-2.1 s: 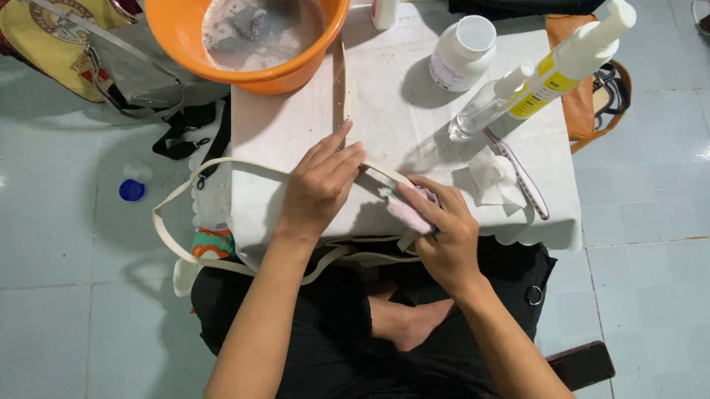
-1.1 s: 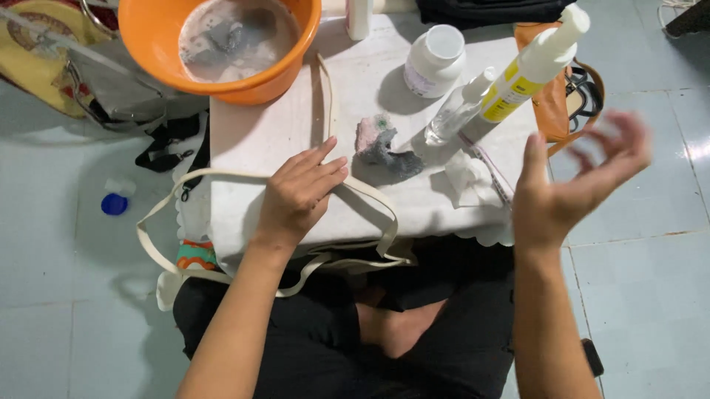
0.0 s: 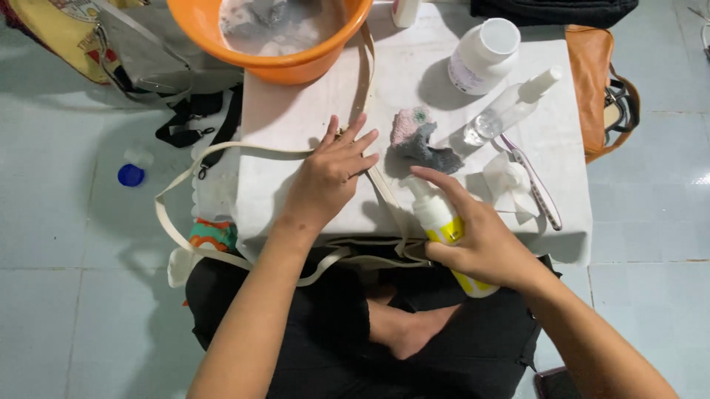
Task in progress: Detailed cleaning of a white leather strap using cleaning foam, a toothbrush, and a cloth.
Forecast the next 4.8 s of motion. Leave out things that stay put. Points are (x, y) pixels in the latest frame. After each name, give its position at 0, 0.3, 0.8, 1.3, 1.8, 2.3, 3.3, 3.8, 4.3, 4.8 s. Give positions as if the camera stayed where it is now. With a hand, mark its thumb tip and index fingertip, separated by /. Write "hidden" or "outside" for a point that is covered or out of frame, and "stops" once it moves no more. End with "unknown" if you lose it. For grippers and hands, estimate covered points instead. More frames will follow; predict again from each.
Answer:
white and yellow foam pump bottle: (448, 234) (441, 221) (435, 224) (435, 219) (428, 228) (431, 227) (435, 229) stops
left hand: (349, 164)/(380, 162) (358, 161)/(381, 162) (368, 158)/(382, 162) stops
right hand: (437, 249)/(413, 173) (424, 238)/(387, 173) (421, 239)/(391, 183) (423, 235)/(391, 173) (420, 241)/(387, 177) (421, 241)/(391, 178) (416, 242)/(392, 176) (414, 242)/(388, 177) (417, 239)/(388, 187) (417, 238)/(395, 190)

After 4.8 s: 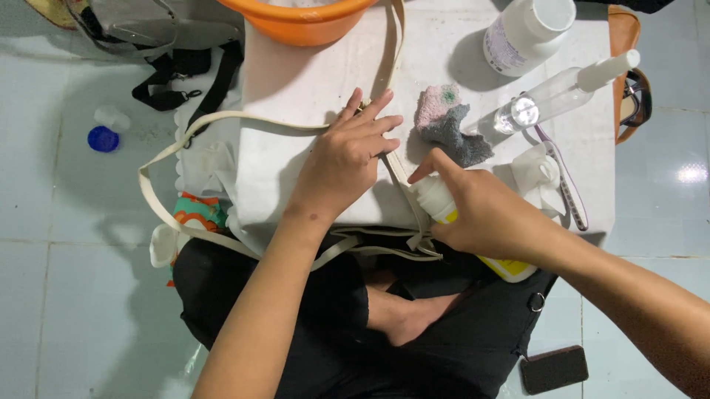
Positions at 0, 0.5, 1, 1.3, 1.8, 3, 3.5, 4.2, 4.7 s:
white and yellow foam pump bottle: (466, 225) (466, 222) (484, 211) (552, 228) (617, 206) (551, 237) (478, 236) (461, 228) (461, 220)
left hand: (386, 134)/(399, 145) (387, 134)/(399, 145) (383, 135)/(398, 146) (370, 138)/(400, 145) (368, 142)/(397, 151) (369, 138)/(398, 143) (366, 139)/(400, 146) (382, 134)/(400, 146) (379, 135)/(408, 136)
right hand: (439, 230)/(417, 175) (439, 229)/(415, 175) (445, 209)/(471, 137) (545, 192)/(614, 177) (628, 166)/(678, 179) (555, 215)/(644, 170) (446, 237)/(441, 158) (442, 227)/(412, 168) (442, 229)/(404, 167)

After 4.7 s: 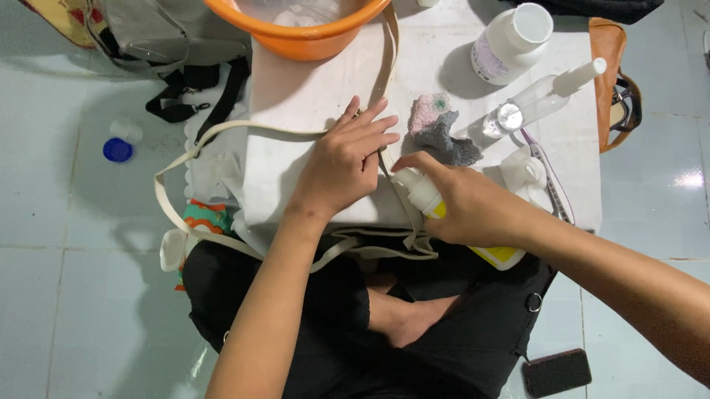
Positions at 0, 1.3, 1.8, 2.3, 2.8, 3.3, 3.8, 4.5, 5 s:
white and yellow foam pump bottle: (453, 217) (455, 219) (460, 219) (397, 194) (367, 234) (374, 218) stops
white leather strap: (359, 115) (360, 119) (360, 119) (360, 119) (349, 132) (349, 122) (347, 119) stops
left hand: (376, 139)/(403, 141) (512, 266)/(437, 197) (487, 292)/(395, 182) (423, 198)/(394, 174) (387, 216)/(376, 186) (402, 201)/(384, 131) (405, 201)/(397, 156) (403, 197)/(394, 166) (399, 197)/(393, 160)
right hand: (435, 226)/(399, 169) (433, 221)/(407, 165) (436, 218)/(446, 149) (445, 191)/(427, 165) (403, 208)/(414, 191) (398, 181)/(406, 166) (397, 183)/(402, 155) stops

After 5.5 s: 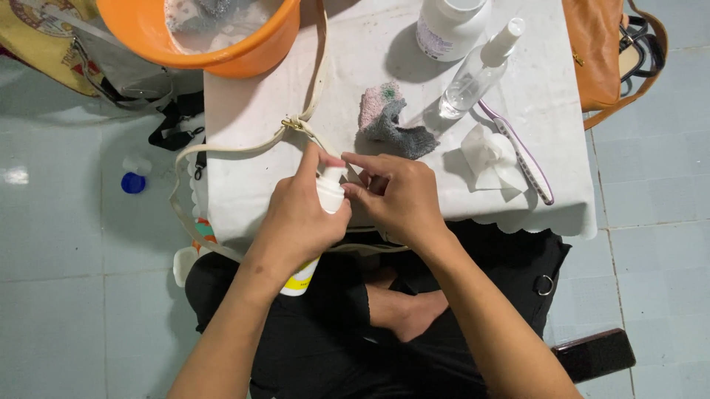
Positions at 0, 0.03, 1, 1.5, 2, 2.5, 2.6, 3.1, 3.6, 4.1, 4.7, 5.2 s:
white and yellow foam pump bottle: (316, 225) (317, 224) (267, 145) (268, 171) (242, 220) (205, 193) (282, 234) (242, 184) (296, 201) (316, 189) (322, 185) (320, 185)
white leather strap: (294, 124) (292, 124) (318, 145) (294, 126) (295, 129) (294, 111) (291, 130) (292, 118) (329, 136) (299, 125) stops
left hand: (342, 200)/(334, 169) (342, 199)/(335, 171) (309, 110)/(246, 84) (312, 157)/(230, 150) (298, 223)/(172, 187) (256, 204)/(177, 143) (292, 206)/(232, 145) (267, 173)/(211, 95) (312, 195)/(308, 126) (323, 204)/(339, 141) (324, 203)/(337, 152) (321, 199)/(334, 151)

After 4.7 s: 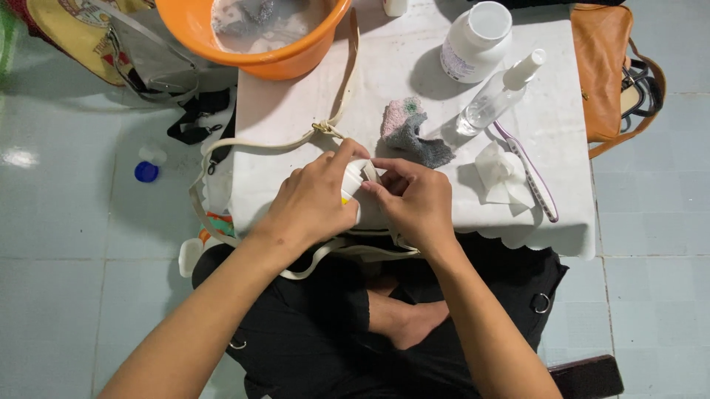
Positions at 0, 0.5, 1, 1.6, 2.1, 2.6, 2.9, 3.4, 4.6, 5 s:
white and yellow foam pump bottle: (346, 186) (345, 186) (345, 183) (346, 182) (343, 180) (346, 183) (347, 183) (349, 184) (348, 186) (405, 210)
left hand: (346, 203)/(363, 157) (345, 199)/(360, 156) (344, 199)/(362, 155) (346, 198)/(359, 159) (344, 196)/(357, 155) (345, 198)/(356, 164) (344, 198)/(358, 162) (346, 197)/(355, 167) (360, 164)/(347, 159) (406, 212)/(401, 193)
right hand: (367, 186)/(376, 163) (366, 187)/(374, 164) (367, 187)/(376, 167) (365, 189)/(374, 169) (366, 188)/(374, 169) (364, 187)/(374, 169) (364, 187)/(372, 169) (366, 187)/(372, 170) (341, 277)/(377, 191) (376, 247)/(438, 169)

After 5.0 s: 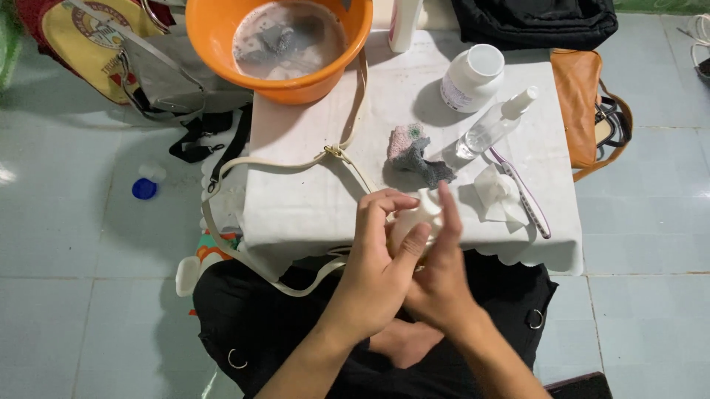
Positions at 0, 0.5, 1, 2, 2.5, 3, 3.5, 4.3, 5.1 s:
white and yellow foam pump bottle: (417, 224) (432, 226) (419, 225) (416, 220) (415, 224) (414, 222) (413, 219) (418, 223) (425, 224)
white leather strap: (335, 153) (334, 153) (350, 133) stops
left hand: (421, 224)/(414, 208) (368, 167)/(361, 171) (367, 156)/(367, 160) (362, 157)/(365, 163) (363, 157)/(366, 164) (363, 158)/(365, 164) (362, 158)/(366, 164) (365, 157)/(360, 173) (365, 157)/(359, 174)
right hand: (388, 259)/(446, 187) (412, 232)/(393, 161) (395, 227)/(378, 177) (387, 223)/(372, 172) (387, 220)/(378, 173) (388, 220)/(380, 175) (381, 222)/(374, 167) (390, 225)/(386, 171) (401, 230)/(379, 181)

